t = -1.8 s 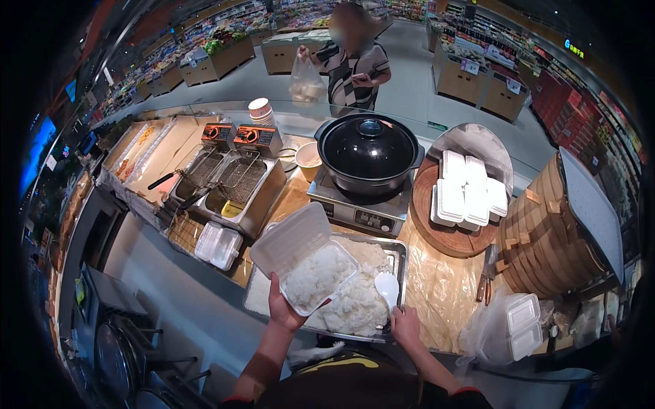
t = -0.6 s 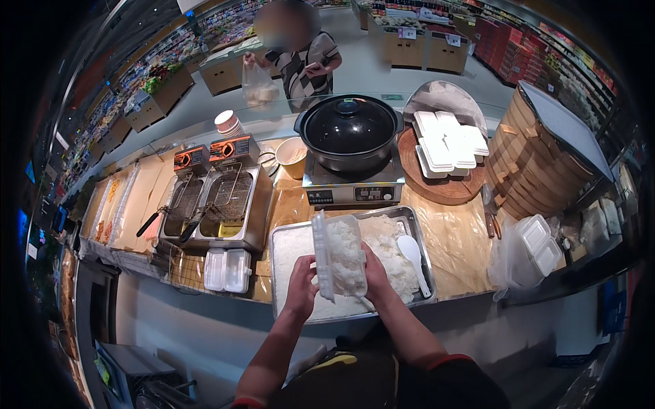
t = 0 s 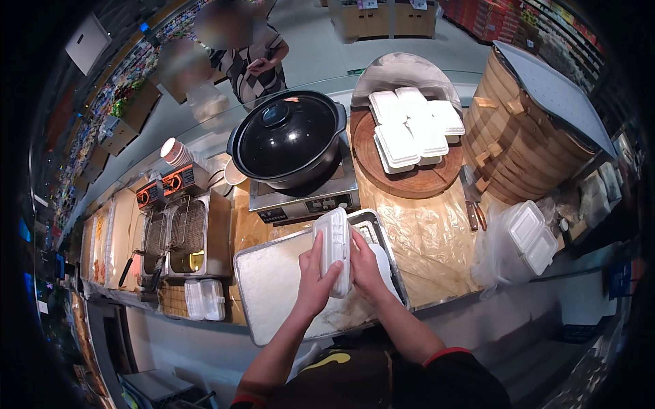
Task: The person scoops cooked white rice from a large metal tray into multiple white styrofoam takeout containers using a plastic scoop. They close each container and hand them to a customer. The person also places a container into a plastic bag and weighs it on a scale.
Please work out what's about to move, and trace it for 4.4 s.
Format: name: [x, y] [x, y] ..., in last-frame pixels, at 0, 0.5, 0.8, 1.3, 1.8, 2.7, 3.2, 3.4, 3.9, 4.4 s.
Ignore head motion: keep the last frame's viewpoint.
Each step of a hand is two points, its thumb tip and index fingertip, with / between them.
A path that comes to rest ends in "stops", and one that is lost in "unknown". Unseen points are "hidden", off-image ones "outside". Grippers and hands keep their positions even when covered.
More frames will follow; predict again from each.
white foam takeout container of rice: [334, 252] [380, 214] [404, 143] [391, 99] [387, 99] [387, 99] [387, 99] [387, 99] hidden hidden
left hand: [338, 265]/[318, 234] [373, 229]/[362, 205] [399, 156]/[384, 139] [390, 104]/[377, 93] [391, 214]/[379, 191] [270, 276]/[301, 273] [255, 325]/[275, 304] [255, 363]/[254, 343] [179, 333]/[171, 319] [138, 341]/[140, 343]
right hand: [349, 238]/[347, 226] [397, 209]/[383, 206] [435, 205]/[434, 208] [448, 277]/[445, 277] [420, 241]/[400, 235] [331, 286]/[337, 271] [297, 309]/[310, 304] [264, 340]/[266, 322] [149, 300]/[150, 297] [110, 208]/[115, 201]

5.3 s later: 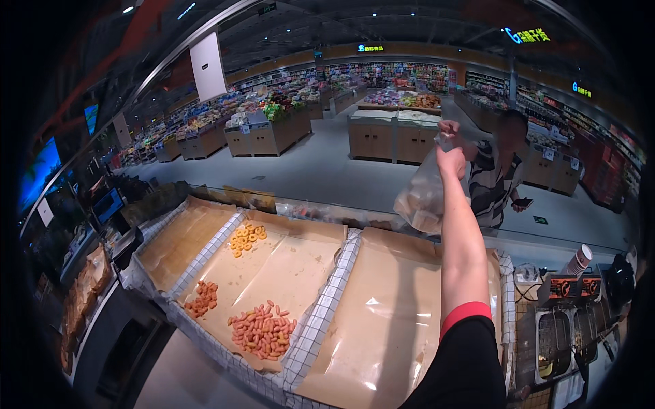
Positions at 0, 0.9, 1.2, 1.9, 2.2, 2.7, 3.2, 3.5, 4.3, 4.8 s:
clear plastic bag of steamed buns: [426, 198] [353, 192] [243, 268] [128, 275] [121, 256] [114, 233] [118, 237] [124, 243] [123, 242] [128, 247]
left hand: outside outside [142, 384]/[149, 391] [104, 304]/[106, 306] [98, 253]/[98, 251] [103, 219]/[105, 218] [112, 221]/[113, 221] [114, 234]/[112, 236] [118, 232]/[117, 231] [121, 241]/[122, 238]
right hand: [435, 145]/[454, 153] [269, 118]/[270, 118] [143, 203]/[144, 207] [100, 240]/[101, 244] [100, 229]/[103, 233] [104, 213]/[103, 217] [109, 222]/[108, 221] [123, 223]/[122, 223] [119, 230]/[120, 232] [113, 219]/[113, 215]

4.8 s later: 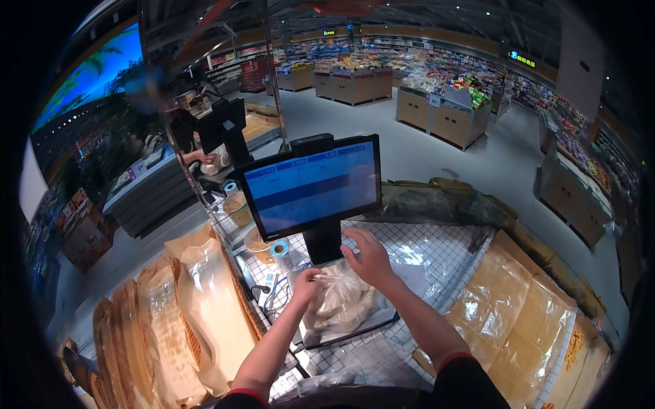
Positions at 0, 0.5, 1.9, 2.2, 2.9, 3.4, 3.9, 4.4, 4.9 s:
clear plastic bag of steamed buns: [340, 300] [338, 294] [338, 294] [338, 294] [338, 294] [340, 293] [348, 295] [346, 337] outside
small white price label: hidden hidden hidden [401, 307] [379, 275] [377, 281] hidden hidden hidden
left hand: [322, 283]/[322, 272] [301, 299]/[297, 290] [318, 294]/[306, 277] [316, 293]/[306, 277] [318, 284]/[308, 269] [319, 274]/[310, 265] [322, 266]/[325, 260] [316, 287]/[317, 272] outside
right hand: [345, 249]/[348, 234] [353, 201]/[356, 191] [393, 315]/[395, 308] [402, 306]/[402, 305] [382, 274]/[380, 273] [373, 280]/[376, 275] [321, 300]/[325, 291] [385, 405]/[387, 401] outside

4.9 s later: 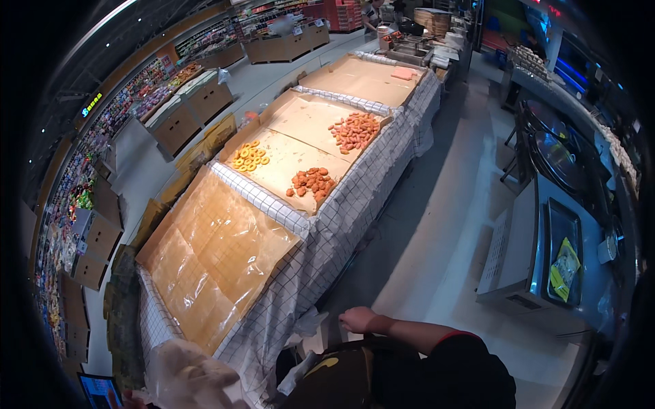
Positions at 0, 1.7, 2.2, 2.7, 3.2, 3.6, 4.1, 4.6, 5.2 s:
clear plastic bag of steamed buns: [192, 378] [413, 78] [423, 61] [435, 56] [443, 71] [437, 75] [426, 60] [364, 62] [337, 87]
left hand: [123, 407]/[114, 388] [387, 46]/[377, 48] [413, 36]/[404, 41] [427, 35]/[419, 31] [445, 41]/[439, 45] [445, 48]/[437, 51] [409, 32]/[397, 33] [349, 43]/[343, 45] [319, 70]/[312, 72]
right hand: [344, 326]/[345, 322] [436, 141]/[431, 145] [434, 143]/[432, 145] [440, 137]/[440, 143] [428, 152]/[428, 158] [430, 154]/[429, 159] [465, 123]/[465, 126] [476, 87]/[475, 91] [457, 67]/[457, 68]

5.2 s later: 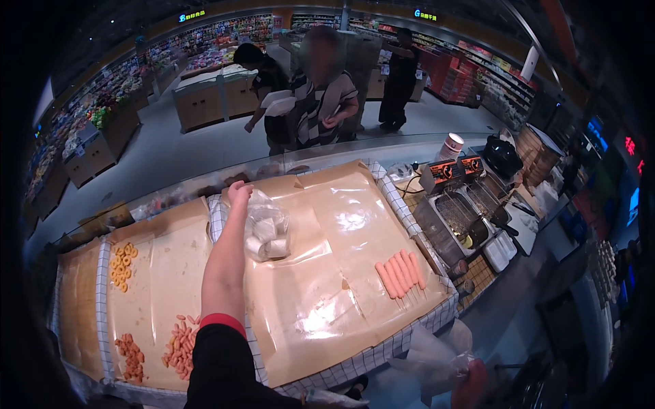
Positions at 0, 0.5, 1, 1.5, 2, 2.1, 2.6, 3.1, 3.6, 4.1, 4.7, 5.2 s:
thin clear plastic carrier bag: [435, 358] [365, 335] [315, 313] [284, 283] [275, 273] [274, 264] [272, 251] [264, 277] [297, 284] [276, 232] [280, 208] [273, 192]
left hand: [251, 185]/[244, 181] [316, 276]/[324, 276] [324, 308]/[322, 301] [299, 278]/[290, 287] [290, 258]/[279, 273] [291, 248]/[277, 263] [283, 232]/[271, 239] [277, 245]/[261, 245] [294, 249]/[294, 251] [258, 248]/[234, 235] [238, 204]/[240, 206] [238, 178]/[251, 179]
right hand: [466, 369]/[465, 367] [419, 308]/[407, 306] [345, 283]/[334, 290] [308, 311]/[324, 281] [306, 270]/[308, 258] [307, 264]/[305, 259] [297, 243]/[297, 240] [293, 257]/[303, 260] [294, 235]/[297, 248] [319, 185]/[327, 199] [325, 175]/[323, 177] [301, 136]/[301, 140]

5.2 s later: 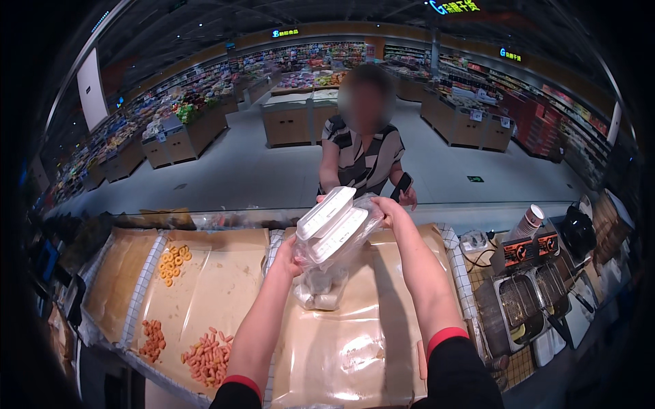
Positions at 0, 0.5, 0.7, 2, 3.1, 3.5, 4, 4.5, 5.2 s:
thin clear plastic carrier bag: [336, 243] [323, 259] [320, 266] [344, 256] [404, 170] stops
pair of stacked white foam takeout containers: [333, 223] [322, 258] [323, 268] [344, 267] [410, 175] [410, 175] [410, 175] [410, 175] hidden
left hand: [297, 233]/[310, 236] [275, 238]/[274, 240] [282, 237]/[281, 237] [349, 176]/[352, 200] [369, 397]/outside [499, 406]/outside [557, 377]/[554, 378] [544, 349]/[544, 350] [544, 359]/[544, 360]
right hand: [370, 199]/[369, 203] [352, 201]/[350, 204] [345, 207]/[345, 212] [341, 201]/[339, 209] outside outside outside [578, 371]/[578, 370] [580, 302]/[580, 302]

